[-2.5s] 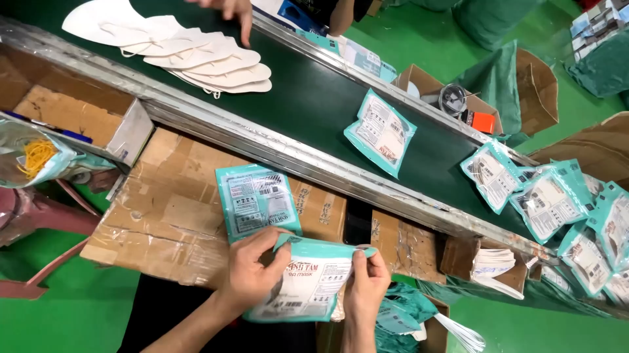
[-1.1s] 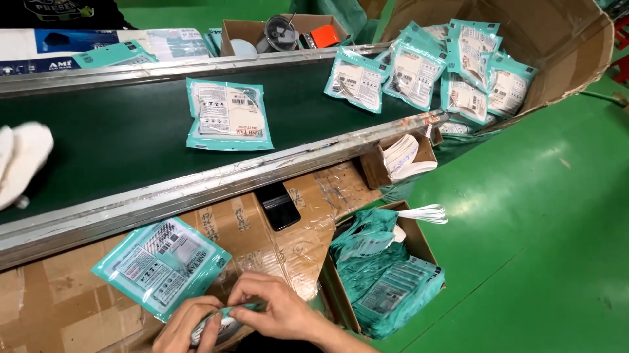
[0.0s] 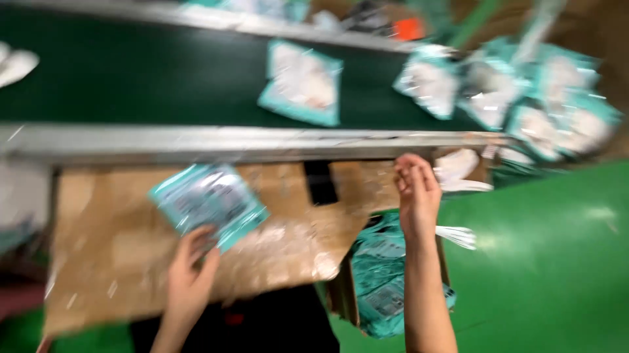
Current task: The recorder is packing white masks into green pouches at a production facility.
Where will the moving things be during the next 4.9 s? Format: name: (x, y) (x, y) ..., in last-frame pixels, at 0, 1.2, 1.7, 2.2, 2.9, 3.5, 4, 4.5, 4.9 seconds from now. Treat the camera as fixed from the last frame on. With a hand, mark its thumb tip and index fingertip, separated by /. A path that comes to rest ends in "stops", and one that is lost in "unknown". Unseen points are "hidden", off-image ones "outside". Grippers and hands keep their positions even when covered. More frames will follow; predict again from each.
green mask pouch: (208, 206) (215, 204) (212, 203) (218, 204) (217, 196) (217, 196) (217, 196) (213, 186) (218, 198)
stack of white masks: hidden outside outside outside (86, 86) (287, 239) (274, 244) (291, 214) (247, 241)
left hand: (215, 251)/(209, 229) (210, 250)/(172, 233) (208, 249)/(171, 231) (213, 256)/(177, 237) (152, 97)/(153, 76) (287, 263)/(261, 199) (288, 259)/(265, 206) (229, 225)/(230, 213) (234, 229)/(233, 226)
right hand: (416, 167)/(408, 158) (255, 220)/(257, 201) (253, 224)/(256, 205) (256, 223)/(262, 196) (278, 222)/(290, 194) (303, 245)/(319, 199) (287, 250)/(313, 200) (319, 205)/(317, 193) (270, 218)/(268, 209)

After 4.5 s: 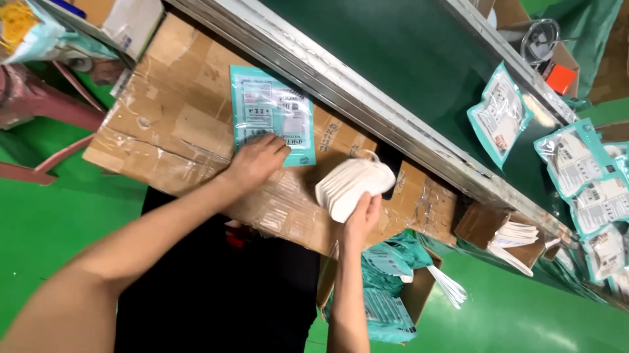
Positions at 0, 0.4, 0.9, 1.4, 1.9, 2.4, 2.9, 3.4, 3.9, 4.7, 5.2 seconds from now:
green mask pouch: (272, 115) (275, 129) (334, 142) (318, 144) (302, 188) (317, 222) (311, 220) (529, 235) hidden hidden hidden
stack of white masks: (352, 186) (298, 185) (305, 201) (319, 180) hidden hidden hidden hidden hidden hidden hidden
stack of white masks: hidden hidden hidden hidden hidden hidden hidden outside (373, 141) (335, 218) (347, 191)
left hand: (277, 160)/(285, 150) (287, 167)/(288, 164) (280, 174)/(254, 136) (299, 191)/(284, 180) (339, 210)/(344, 178) (310, 191)/(307, 189) (326, 203)/(326, 195) (298, 26)/outside (354, 148)/(391, 134) (316, 225)/(324, 167) (285, 176)/(286, 165)
right hand: (366, 192)/(368, 180) (317, 176)/(318, 167) (329, 187)/(335, 178) (317, 202)/(312, 196) (328, 214)/(340, 202) (379, 206)/(381, 204) (347, 207)/(349, 203) (553, 268)/(553, 233) (394, 197)/(435, 171) (322, 227)/(360, 198) (361, 198)/(363, 186)

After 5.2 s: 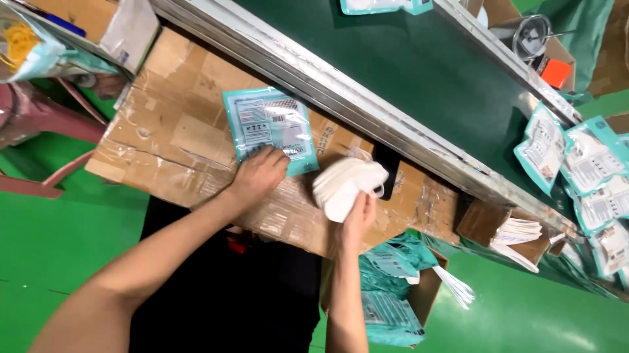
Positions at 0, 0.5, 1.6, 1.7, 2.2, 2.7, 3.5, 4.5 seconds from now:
green mask pouch: (269, 130) (280, 144) (340, 167) (340, 159) (341, 245) (364, 277) (350, 278) outside
stack of white masks: (348, 186) (301, 205) hidden hidden hidden hidden hidden hidden
left hand: (286, 173)/(286, 163) (288, 180)/(291, 177) (320, 206)/(326, 195) (322, 221)/(325, 227) (351, 237)/(358, 226) (325, 208)/(327, 201) (333, 243)/(335, 230) (403, 189)/(421, 194)
right hand: (362, 192)/(363, 181) (312, 195)/(315, 194) (336, 199)/(332, 187) (343, 199)/(344, 185) (344, 231)/(351, 224) (388, 219)/(384, 221) (339, 237)/(346, 236) (389, 54)/(392, 44)

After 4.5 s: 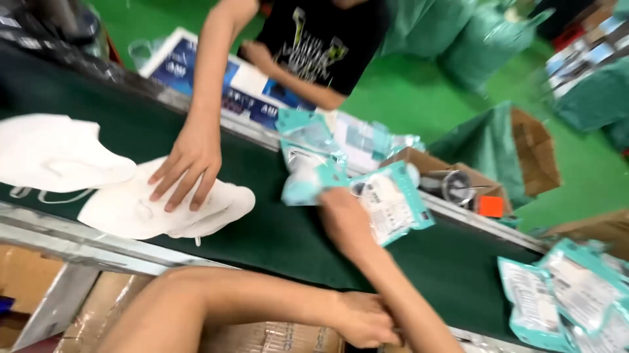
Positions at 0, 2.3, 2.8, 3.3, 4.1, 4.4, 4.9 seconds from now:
green mask pouch: (313, 172) outside stops
green mask pouch: hidden (305, 130) (342, 51) outside outside stops
stack of white masks: hidden (40, 158) (40, 158) (40, 158) (129, 108) outside outside
right hand: (331, 204)/(332, 198) (295, 125)/(292, 112) (375, 64)/(383, 55) (299, 350)/(297, 333) outside outside outside

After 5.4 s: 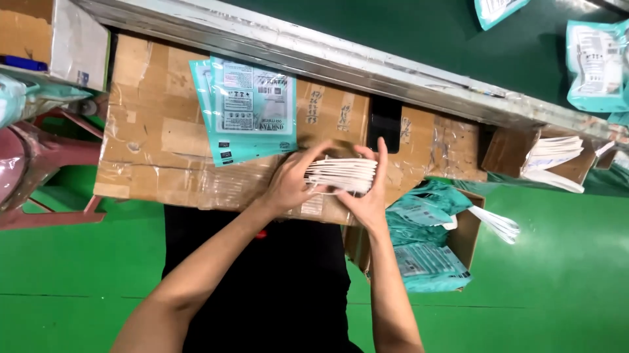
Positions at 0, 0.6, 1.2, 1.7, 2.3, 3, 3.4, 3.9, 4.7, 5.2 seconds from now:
green mask pouch: (254, 104) (253, 98) (236, 117) (289, 125) (291, 113) (290, 196) (288, 219) (294, 220) hidden hidden
stack of white masks: (341, 175) (350, 149) (296, 173) (306, 181) hidden hidden hidden hidden hidden hidden
stack of white masks: hidden hidden outside outside outside outside outside outside (325, 101) (333, 167)
left hand: (333, 193)/(328, 141) (261, 135)/(265, 129) (265, 154)/(262, 147) (278, 164)/(267, 140) (312, 184)/(317, 168) (249, 176)/(249, 161) (269, 194)/(268, 182) (287, 185)/(284, 178) (334, 129)/(356, 107) (328, 198)/(315, 127)
right hand: (329, 190)/(377, 139) (368, 150)/(369, 141) (305, 161)/(312, 160) (325, 161)/(339, 144) (327, 154)/(320, 149) (355, 167)/(356, 159) (350, 169)/(350, 162) (333, 191)/(328, 175) (360, 141)/(387, 111) (332, 184)/(360, 146)

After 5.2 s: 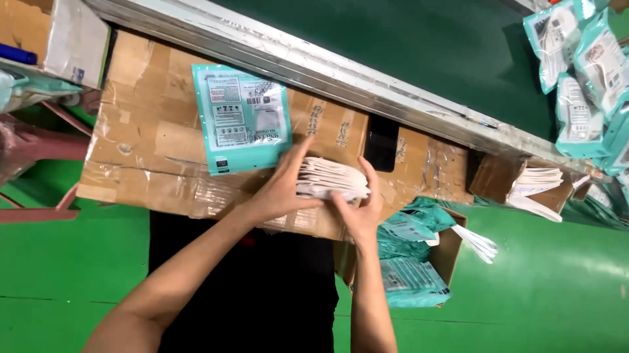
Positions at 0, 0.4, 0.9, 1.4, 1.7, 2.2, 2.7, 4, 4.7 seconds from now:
green mask pouch: (242, 118) (242, 118) (246, 112) (293, 119) (292, 125) (297, 116) (310, 201) (309, 206) (322, 213)
stack of white masks: (332, 179) (335, 178) (281, 172) (301, 189) (298, 185) hidden hidden hidden hidden
left hand: (323, 209)/(314, 138) (304, 187)/(305, 157) (262, 156)/(264, 149) (296, 184)/(292, 178) (282, 168)/(276, 146) (309, 184)/(311, 169) (304, 198)/(311, 159) (268, 179)/(271, 170) unknown
right hand: (329, 195)/(357, 158) (351, 184)/(356, 167) (300, 162)/(303, 150) (315, 168)/(322, 163) (315, 163)/(325, 151) (321, 167)/(313, 163) (313, 210)/(318, 199) (359, 190)/(360, 191) (342, 211)/(343, 201)

